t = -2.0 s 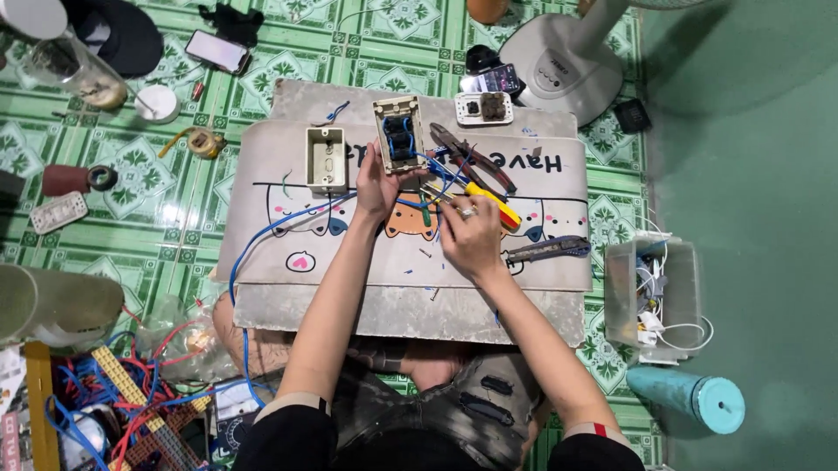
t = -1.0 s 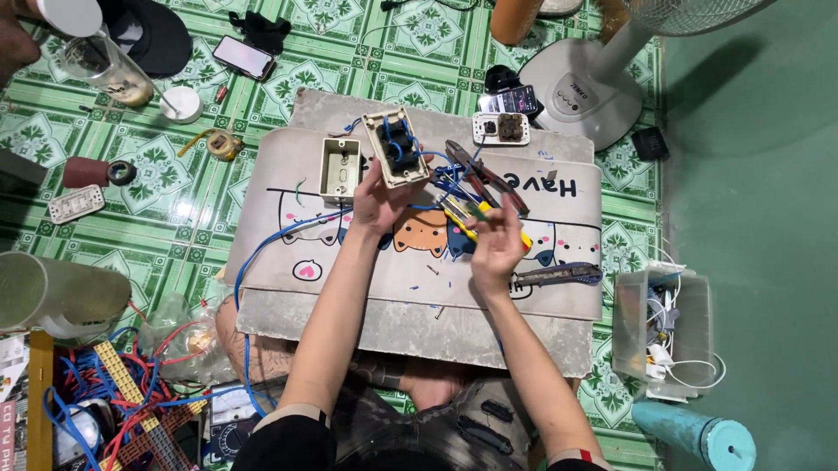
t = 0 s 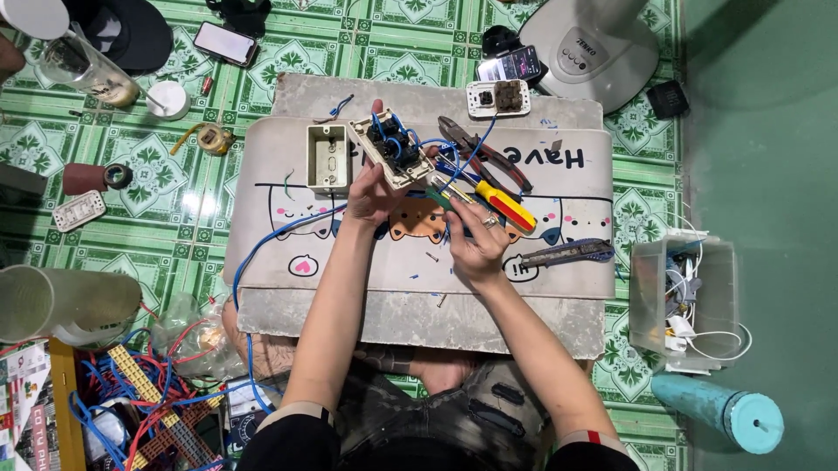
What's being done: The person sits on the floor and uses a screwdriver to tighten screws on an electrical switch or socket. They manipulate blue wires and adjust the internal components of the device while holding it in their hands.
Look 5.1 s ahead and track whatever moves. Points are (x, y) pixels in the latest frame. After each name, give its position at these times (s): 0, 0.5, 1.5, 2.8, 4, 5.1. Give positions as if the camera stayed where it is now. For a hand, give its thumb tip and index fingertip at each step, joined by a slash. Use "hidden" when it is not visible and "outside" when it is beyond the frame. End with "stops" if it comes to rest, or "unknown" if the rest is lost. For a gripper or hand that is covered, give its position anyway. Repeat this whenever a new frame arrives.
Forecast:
beige switch panel with blue wires: (392, 148) (394, 144) (410, 151) stops
left hand: (384, 158)/(383, 112) (395, 159)/(382, 108) (422, 177)/(386, 105) (417, 175)/(386, 107) (414, 169)/(389, 113) (410, 170)/(384, 113)
right hand: (449, 209)/(448, 200) (443, 218)/(444, 210) (465, 203)/(453, 178) (466, 195)/(468, 167) (466, 201)/(465, 172) (470, 202)/(461, 178)

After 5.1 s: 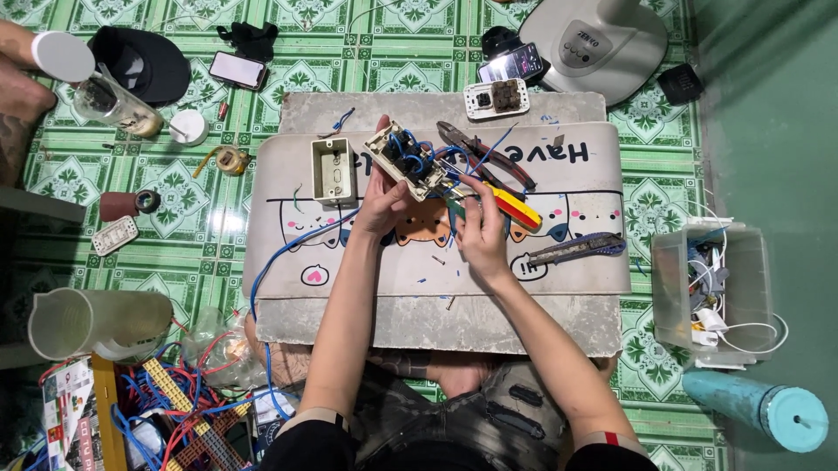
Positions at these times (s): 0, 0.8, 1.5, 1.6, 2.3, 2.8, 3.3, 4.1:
right hand: (470, 203)/(460, 180) (470, 201)/(461, 175) (453, 211)/(473, 168) (464, 205)/(469, 171) (466, 203)/(462, 173) (468, 202)/(457, 183) (468, 202)/(455, 186) (462, 205)/(456, 185)

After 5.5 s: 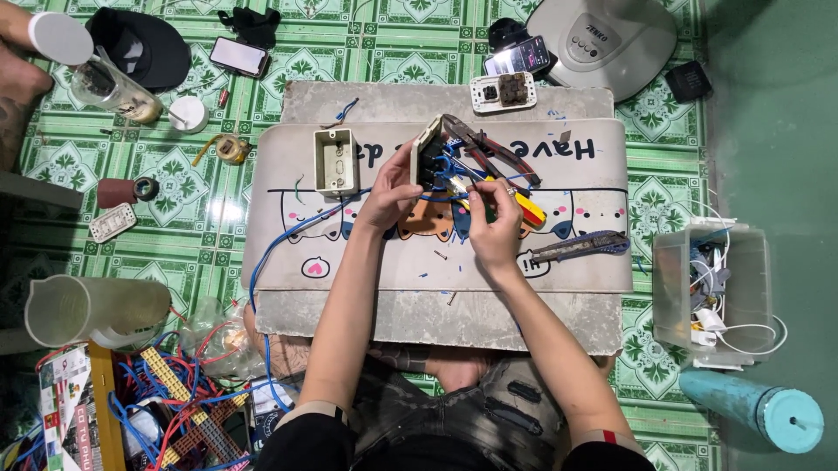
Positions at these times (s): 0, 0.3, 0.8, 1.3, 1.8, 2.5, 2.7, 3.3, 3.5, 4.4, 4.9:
beige switch panel with blue wires: (427, 154) (433, 164) (430, 150) (431, 154) (419, 146) (440, 156) (437, 156) (436, 162) (436, 163) (445, 164) (445, 164)
small green-handled screwdriver: (483, 204) (484, 205) (485, 205) (483, 203) (496, 207) (478, 229) hidden hidden hidden hidden hidden
left hand: (425, 189)/(426, 136) (429, 207)/(436, 144) (421, 182)/(416, 128) (421, 159)/(411, 111) (408, 156)/(389, 110) (427, 173)/(421, 129) (415, 171)/(420, 130) (431, 170)/(421, 145) (426, 171)/(420, 144) (439, 186)/(435, 157) (441, 200)/(437, 155)
right hand: (474, 193)/(470, 189) (471, 193)/(467, 192) (470, 195)/(466, 195) (475, 202)/(474, 196) (470, 189)/(477, 182) (462, 195)/(459, 189) (465, 197)/(459, 189) (456, 201)/(450, 193) (462, 203)/(450, 195) (457, 200)/(450, 196) (464, 197)/(457, 191)

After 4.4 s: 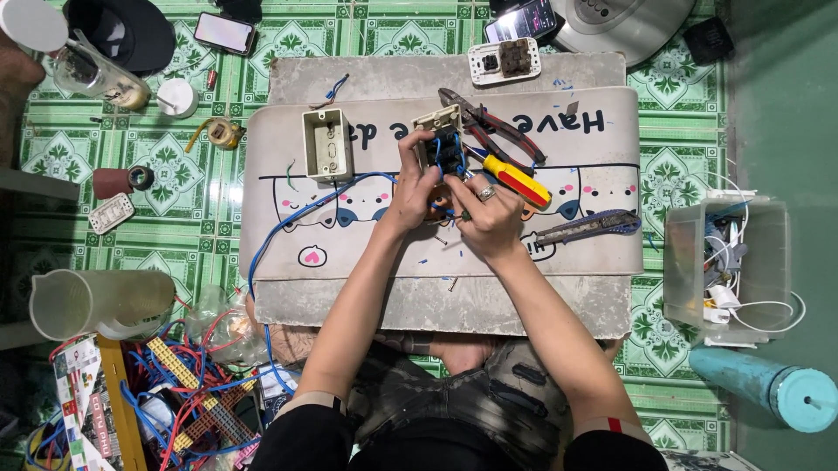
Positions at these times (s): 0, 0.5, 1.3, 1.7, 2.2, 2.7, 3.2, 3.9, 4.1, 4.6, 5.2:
beige switch panel with blue wires: (441, 144) (442, 145) (440, 142) (437, 141) (433, 141) (401, 127) (377, 120) (380, 116) (381, 118) (385, 119) (416, 130)
small green-handled screwdriver: hidden hidden (473, 200) (467, 204) (469, 205) (490, 183) (453, 196) (427, 194) (430, 196) (453, 197) (482, 183)
left hand: (436, 168)/(431, 137) (440, 182)/(434, 134) (445, 175)/(428, 129) (441, 173)/(426, 128) (439, 161)/(418, 122) (385, 134)/(378, 111) (351, 127)/(354, 108) (362, 137)/(349, 100) (367, 138)/(353, 100) (361, 129)/(356, 92) (442, 168)/(395, 96)
right hand: (455, 183)/(448, 179) (462, 179)/(455, 173) (461, 179)/(456, 170) (454, 181)/(447, 177) (455, 185)/(452, 168) (480, 180)/(489, 167) (446, 189)/(448, 189) (437, 194)/(424, 182) (437, 190)/(430, 179) (437, 192)/(435, 192) (453, 172)/(452, 164)

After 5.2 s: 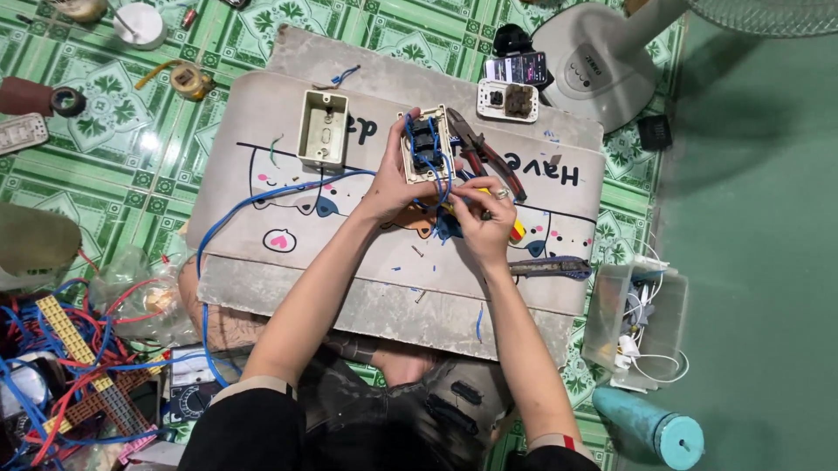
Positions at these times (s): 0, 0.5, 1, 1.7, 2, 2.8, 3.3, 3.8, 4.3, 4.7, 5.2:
beige switch panel with blue wires: (427, 145) (413, 136) (410, 134) (408, 131) (408, 131) (414, 135) (417, 136) (415, 135) (414, 135) (417, 135) (435, 144)
left hand: (443, 187)/(414, 106) (440, 174)/(403, 100) (439, 171)/(399, 99) (439, 171)/(390, 92) (440, 173)/(392, 92) (437, 172)/(393, 89) (433, 173)/(393, 93) (429, 175)/(394, 95) (430, 173)/(397, 96) (430, 173)/(401, 96) (417, 164)/(412, 106)
right hand: (451, 193)/(453, 187) (470, 193)/(454, 173) (457, 193)/(450, 179) (460, 194)/(448, 180) (458, 196)/(447, 182) (458, 198)/(448, 185) (462, 203)/(447, 182) (459, 205)/(443, 181) stops

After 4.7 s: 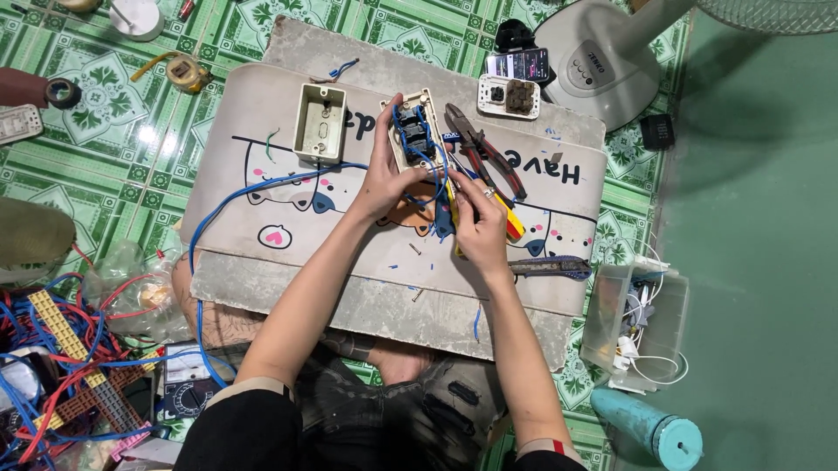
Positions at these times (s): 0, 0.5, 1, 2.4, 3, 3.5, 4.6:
beige switch panel with blue wires: (415, 132) (433, 141) (432, 143) (435, 144) (431, 141) (424, 138) (421, 133)
small green-handled screwdriver: hidden hidden hidden (467, 214) (465, 215) (463, 205) (458, 199)
left hand: (428, 171)/(399, 92) (415, 162)/(411, 102) (427, 184)/(422, 108) (432, 172)/(420, 109) (424, 175)/(407, 110) (429, 174)/(405, 107) (423, 168)/(396, 106)
right hand: (462, 197)/(447, 173) (455, 198)/(441, 173) (454, 201)/(441, 178) (450, 200)/(447, 181) (452, 207)/(447, 182) (458, 196)/(458, 188) (453, 198)/(456, 188)

